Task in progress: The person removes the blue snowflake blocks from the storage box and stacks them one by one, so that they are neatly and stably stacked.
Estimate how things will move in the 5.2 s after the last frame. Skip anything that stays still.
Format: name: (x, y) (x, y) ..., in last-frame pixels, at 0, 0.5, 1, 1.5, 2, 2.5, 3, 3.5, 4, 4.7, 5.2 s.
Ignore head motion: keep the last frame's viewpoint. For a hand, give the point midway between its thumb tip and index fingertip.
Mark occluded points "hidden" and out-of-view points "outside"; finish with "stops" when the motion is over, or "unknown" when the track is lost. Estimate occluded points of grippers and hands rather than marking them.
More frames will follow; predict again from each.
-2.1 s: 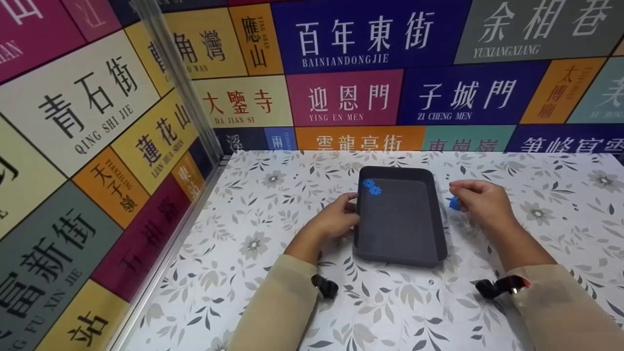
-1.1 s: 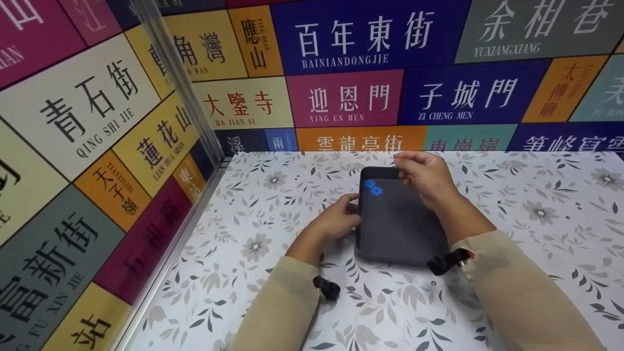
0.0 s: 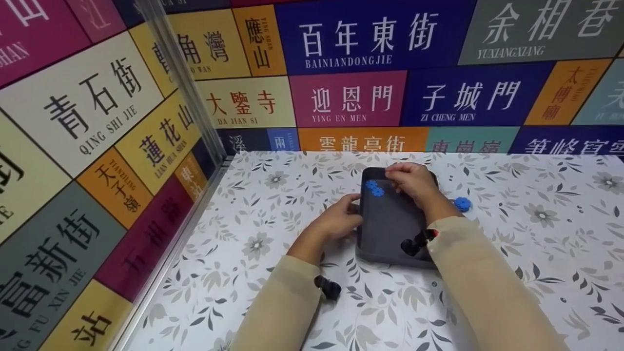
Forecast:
blue snowflake block: (378, 192) (378, 192) (377, 192) (379, 191) (378, 192) (374, 185) (404, 170) (460, 186) (467, 198) (465, 201) (462, 202)
right hand: (391, 167) (385, 180) (384, 185) (384, 186) (385, 183) (382, 175) (412, 160) (469, 177) (475, 189) stops

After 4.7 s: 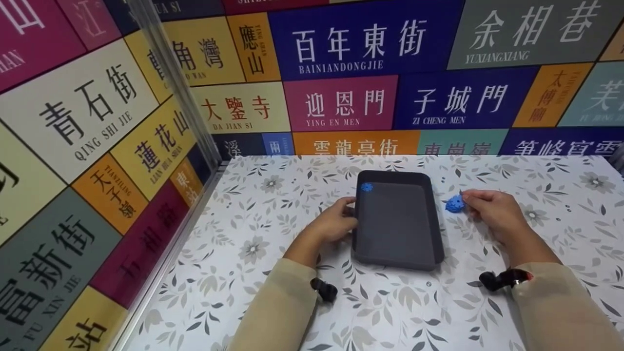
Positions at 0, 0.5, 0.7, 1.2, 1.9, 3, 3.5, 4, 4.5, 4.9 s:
right hand: (465, 191) (465, 191) (466, 190) (462, 184) (431, 177) (382, 149) (384, 162) (376, 174) (373, 180) (373, 183)

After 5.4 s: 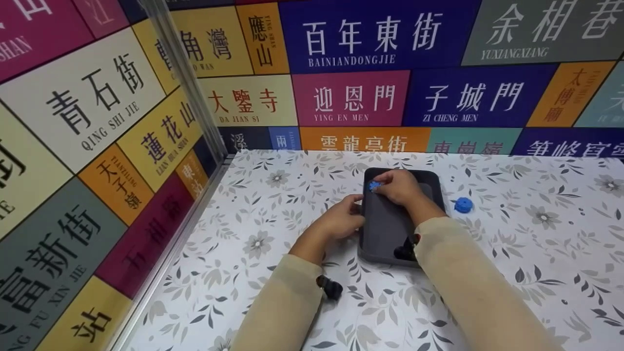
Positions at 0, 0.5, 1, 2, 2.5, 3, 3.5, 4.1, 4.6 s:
blue snowflake block: (374, 185) (375, 186) (370, 171) (424, 172) (478, 181) (471, 197) (468, 201) stops
right hand: (380, 180) (383, 177) (379, 161) (435, 164) (489, 173) (479, 191) stops

